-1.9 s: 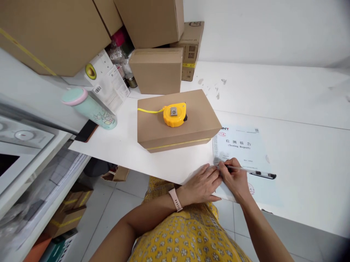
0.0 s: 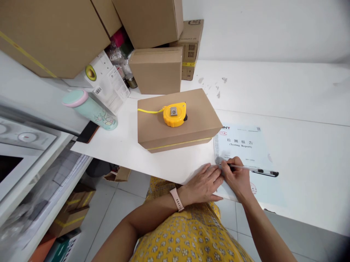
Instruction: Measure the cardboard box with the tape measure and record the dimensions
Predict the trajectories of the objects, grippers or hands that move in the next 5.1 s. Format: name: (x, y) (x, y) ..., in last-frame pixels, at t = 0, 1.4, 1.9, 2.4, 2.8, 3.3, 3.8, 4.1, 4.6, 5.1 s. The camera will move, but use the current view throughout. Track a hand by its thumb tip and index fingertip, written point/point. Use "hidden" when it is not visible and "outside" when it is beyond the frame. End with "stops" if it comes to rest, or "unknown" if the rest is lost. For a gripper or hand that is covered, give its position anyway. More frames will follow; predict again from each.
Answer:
yellow tape measure: (174, 114) (174, 114) (174, 114) (174, 114) (174, 114) (174, 114) (174, 114) (177, 119) (188, 127) (196, 140)
black and clear pen: (250, 170) (252, 169) (252, 169) (254, 169) (254, 169) (234, 169) (226, 167) stops
left hand: (223, 200)/(223, 177) (223, 199)/(223, 178) (223, 199)/(224, 177) (223, 199)/(223, 177) (223, 199)/(223, 178) (225, 189)/(222, 170) (178, 122)/(166, 105) (176, 128)/(173, 109) (187, 137)/(186, 115) (198, 155)/(190, 128)
right hand: (222, 161)/(227, 167) (223, 161)/(227, 167) (224, 162)/(227, 167) (225, 161)/(228, 167) (224, 161)/(228, 167) (231, 161)/(230, 147) (230, 156)/(229, 147) (231, 154)/(228, 148) (236, 154)/(233, 148) (246, 144)/(223, 132)

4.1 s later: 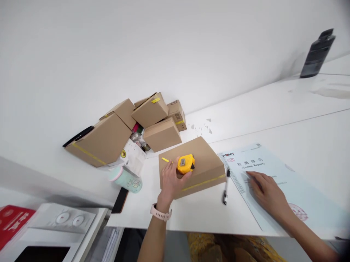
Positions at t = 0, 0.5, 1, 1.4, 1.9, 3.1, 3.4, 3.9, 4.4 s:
yellow tape measure: (185, 164) (195, 167) (197, 174) (171, 168) (158, 169) stops
left hand: (188, 171)/(180, 158) (198, 176)/(189, 159) (201, 185)/(193, 168) (166, 166)/(168, 163) (152, 164)/(156, 168) stops
right hand: (251, 179)/(246, 174) (254, 177)/(250, 172) (226, 167)/(215, 163) (228, 151)/(226, 150) (223, 149)/(225, 152) (221, 150)/(223, 152) stops

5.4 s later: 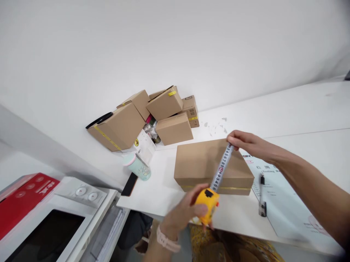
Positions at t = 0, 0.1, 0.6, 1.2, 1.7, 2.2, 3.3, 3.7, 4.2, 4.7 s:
yellow tape measure: (207, 205) (220, 210) (217, 198) (229, 219) (207, 214) (175, 187) (220, 226) (224, 228) stops
cardboard box with yellow tape stripe: (212, 167) (212, 167) (212, 167) (212, 167) (212, 167) (212, 163) (208, 155) (208, 156) (208, 159) (207, 159)
left hand: (210, 209)/(212, 189) (220, 210)/(225, 196) (209, 188)/(227, 195) (222, 213)/(231, 208) (206, 220)/(198, 191) (174, 186)/(172, 177) (217, 226)/(221, 204) (226, 229)/(224, 209) (221, 230)/(223, 209) (220, 229)/(223, 207)
right hand: (225, 138)/(231, 145) (215, 138)/(221, 144) (206, 139)/(212, 142) (207, 139)/(213, 142) (226, 119)/(226, 125) (243, 147)/(226, 149) (217, 132)/(210, 127) (220, 133)/(209, 136) (221, 137)/(206, 136) (222, 137)/(207, 137)

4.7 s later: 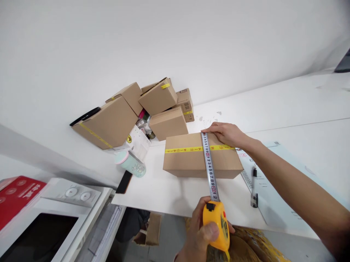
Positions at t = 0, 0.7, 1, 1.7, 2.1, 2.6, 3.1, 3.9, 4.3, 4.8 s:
yellow tape measure: (216, 226) (216, 226) (205, 228) (200, 210) (198, 208) (217, 233) (187, 158) (182, 150) stops
black and clear pen: (254, 187) (254, 187) (254, 187) (254, 187) (254, 187) (254, 187) (254, 187) (314, 184) (285, 183) (288, 183)
cardboard box with yellow tape stripe: (202, 155) (202, 156) (202, 162) (203, 169) (192, 156) stops
left hand: (214, 226)/(217, 202) (214, 228)/(216, 202) (200, 241)/(204, 201) (204, 225)/(194, 189) (199, 214)/(192, 189) (227, 261)/(217, 209) (194, 168)/(185, 150) (283, 247)/(270, 205) (270, 233)/(266, 203) (272, 234)/(264, 202)
right hand: (216, 132)/(201, 133) (215, 132)/(202, 133) (209, 135)/(203, 128) (206, 150)/(212, 149) (206, 168)/(201, 166) (258, 146)/(250, 140) (244, 157)/(242, 159) (279, 177)/(274, 180) (258, 180)/(253, 184) (253, 181)/(258, 186)

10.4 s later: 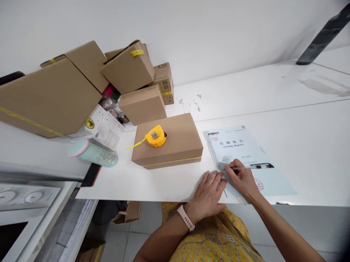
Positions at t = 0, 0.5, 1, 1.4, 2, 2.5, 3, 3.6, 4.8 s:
yellow tape measure: (156, 136) (156, 136) (156, 136) (156, 136) (156, 136) (156, 136) (156, 136) (158, 134) (154, 148)
black and clear pen: (248, 167) (248, 168) (247, 167) (247, 168) (247, 168) (247, 167) (239, 174) (249, 189) (249, 189)
left hand: (228, 205)/(226, 180) (228, 204)/(226, 180) (227, 204)/(226, 181) (228, 204)/(227, 181) (228, 204)/(226, 180) (227, 204)/(227, 181) (230, 208)/(225, 179) (165, 139)/(155, 130) (150, 149)/(153, 147)
right hand: (225, 165)/(231, 172) (225, 164)/(231, 172) (225, 165)/(230, 172) (225, 165)/(230, 171) (225, 165)/(230, 171) (224, 164)/(231, 172) (240, 164)/(229, 154) (248, 165)/(245, 155) (241, 136)/(238, 141)

